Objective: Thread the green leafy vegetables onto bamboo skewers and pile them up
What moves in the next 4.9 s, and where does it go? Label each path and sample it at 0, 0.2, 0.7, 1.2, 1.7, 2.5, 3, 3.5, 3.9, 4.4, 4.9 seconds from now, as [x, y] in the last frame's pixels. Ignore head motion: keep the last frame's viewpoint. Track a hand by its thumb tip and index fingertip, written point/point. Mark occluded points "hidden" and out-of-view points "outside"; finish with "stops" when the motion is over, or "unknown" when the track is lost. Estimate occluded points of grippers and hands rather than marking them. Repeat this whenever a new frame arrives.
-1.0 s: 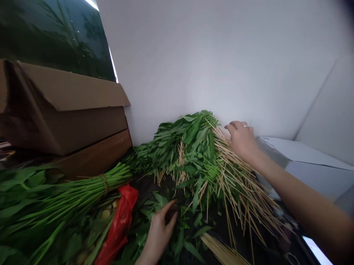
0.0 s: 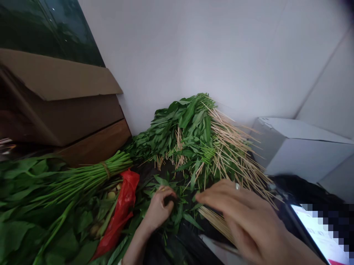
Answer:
single bamboo skewer: hidden hidden hidden hidden [244, 233] [231, 219] [230, 225] [230, 226] stops
green sprig with a broad leaf: hidden hidden hidden [176, 203] [169, 199] [175, 212] [176, 214] stops
right hand: [219, 220]/[195, 202] [216, 199]/[206, 201] [216, 217]/[211, 219] [216, 218]/[209, 219] [215, 213]/[209, 215] [208, 211]/[195, 199] [205, 211]/[196, 200] [207, 212]/[196, 201] [206, 212]/[195, 202] [205, 211]/[197, 205] [205, 212]/[197, 206]

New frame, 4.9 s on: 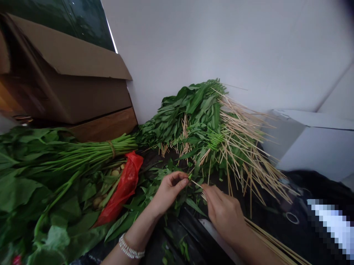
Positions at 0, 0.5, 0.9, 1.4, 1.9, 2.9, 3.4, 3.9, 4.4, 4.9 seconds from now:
single bamboo skewer: [235, 211] [235, 212] [234, 213] [232, 211] [247, 194] [228, 204] [229, 204] [229, 207] [229, 208] [227, 210]
green sprig with a broad leaf: [179, 193] [180, 194] [180, 195] [178, 194] [200, 183] [184, 201] [184, 201] [184, 204] [184, 203] [183, 207]
small green leafy sprig: hidden hidden hidden hidden hidden [174, 187] [174, 188] [175, 190] [175, 190] [185, 197]
left hand: [191, 180]/[190, 181] [193, 182]/[191, 182] [194, 183]/[192, 184] [194, 183]/[192, 185] [175, 168]/[176, 163] [183, 175]/[183, 171] [184, 176]/[184, 172] [186, 178]/[186, 175] [186, 179]/[184, 177] [196, 190]/[194, 188]
right hand: [209, 193]/[201, 188] [209, 194]/[200, 189] [208, 195]/[199, 189] [206, 194]/[200, 190] [229, 184]/[223, 178] [212, 194]/[203, 187] [212, 194]/[203, 187] [213, 196]/[203, 189] [212, 196]/[202, 190] [207, 197]/[199, 194]

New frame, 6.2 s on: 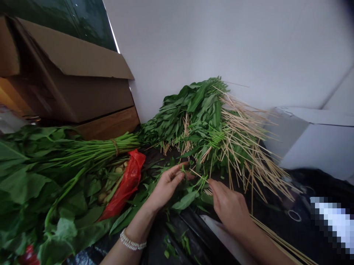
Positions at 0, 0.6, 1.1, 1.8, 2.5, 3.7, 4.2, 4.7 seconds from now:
single bamboo skewer: [231, 202] [229, 203] [229, 204] [228, 207] [232, 200] [239, 194] [236, 198] [233, 199]
small green leafy sprig: [180, 177] [180, 181] [180, 182] [180, 185] hidden hidden hidden hidden
slender green leafy sprig: hidden hidden hidden hidden hidden [157, 208] [165, 192] [175, 185]
left hand: [185, 173]/[189, 165] [188, 174]/[188, 170] [185, 175]/[187, 169] [188, 174]/[187, 175] [184, 170]/[190, 174] [165, 211]/[168, 209] [170, 178]/[173, 177] [185, 171]/[185, 167]
right hand: [214, 188]/[207, 184] [212, 191]/[204, 185] [212, 191]/[204, 184] [211, 193]/[202, 186] [218, 190]/[208, 184] [220, 185]/[212, 178] [217, 188]/[209, 182] [214, 189]/[207, 184]

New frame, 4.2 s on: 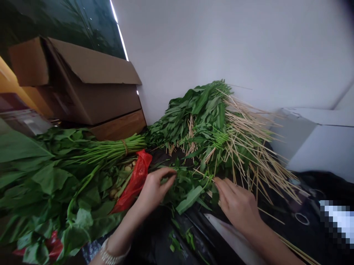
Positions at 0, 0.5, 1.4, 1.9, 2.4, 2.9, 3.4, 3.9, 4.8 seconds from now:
single bamboo skewer: [239, 197] [236, 198] [234, 198] [235, 198] [234, 200] [232, 203] [241, 196] [251, 189] [249, 191]
green sprig with a broad leaf: [192, 197] [193, 198] [192, 197] [192, 198] [191, 198] [189, 201] [198, 197] [204, 189] [203, 187]
slender green leafy sprig: [171, 188] [181, 183] [181, 183] [182, 184] [184, 184] [189, 189] hidden hidden hidden
left hand: [175, 176]/[178, 175] [190, 170]/[189, 167] [190, 169]/[191, 167] [192, 171]/[194, 169] [193, 172]/[192, 170] [199, 179]/[196, 179] [176, 157]/[184, 162] [180, 163]/[181, 161] unknown
right hand: [220, 187]/[213, 180] [218, 188]/[211, 183] [217, 189]/[210, 182] [217, 189]/[210, 182] [216, 190]/[208, 183] [214, 191]/[206, 185] [226, 184]/[219, 180] [237, 178]/[232, 175] [231, 180]/[227, 177]

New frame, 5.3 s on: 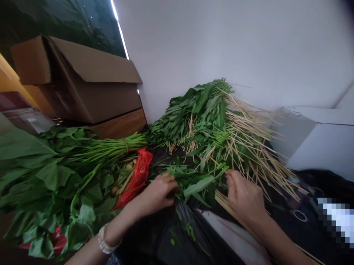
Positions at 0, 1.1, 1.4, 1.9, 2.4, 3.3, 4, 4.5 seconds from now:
single bamboo skewer: [245, 191] [228, 191] [237, 192] [235, 193] [234, 195] stops
green sprig with a broad leaf: [201, 184] [191, 198] [194, 195] [194, 196] stops
green sprig with a long narrow leaf: [176, 192] [179, 185] [179, 186] [179, 186] [179, 188] [178, 189] stops
left hand: [173, 195]/[177, 194] [191, 167]/[191, 166] [191, 167]/[191, 166] [192, 168]/[192, 167] [194, 170]/[193, 168] [189, 167]/[189, 166] [191, 170]/[190, 169] [192, 172]/[191, 169]
right hand: [229, 178]/[225, 174] [218, 189]/[208, 180] [220, 184]/[212, 175] [219, 185]/[210, 178] [218, 186]/[209, 179] stops

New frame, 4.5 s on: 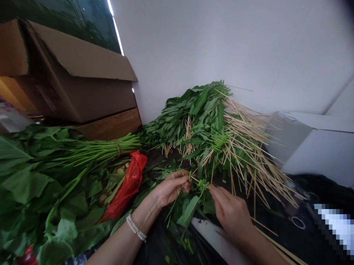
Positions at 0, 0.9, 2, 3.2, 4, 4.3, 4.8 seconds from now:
single bamboo skewer: [233, 205] [233, 206] [233, 206] [232, 207] [244, 193] [251, 191] [247, 194]
green sprig with a broad leaf: [190, 208] [190, 210] [191, 209] [190, 211] [205, 200] [209, 204] [203, 199]
green sprig with a long narrow leaf: [176, 199] [175, 201] [180, 204] [183, 203] hidden hidden hidden
short green leafy sprig: hidden hidden [182, 182] [186, 190] hidden hidden hidden
left hand: [190, 178]/[188, 175] [193, 183]/[192, 180] [192, 175]/[189, 173] [194, 177]/[192, 176] [178, 168]/[180, 168] [177, 204]/[184, 203] [172, 214]/[181, 212]
right hand: [217, 195]/[207, 187] [215, 196]/[205, 188] [215, 193]/[207, 187] [215, 194]/[207, 187] [234, 186]/[225, 181] [238, 182]/[233, 176] [235, 182]/[227, 177]

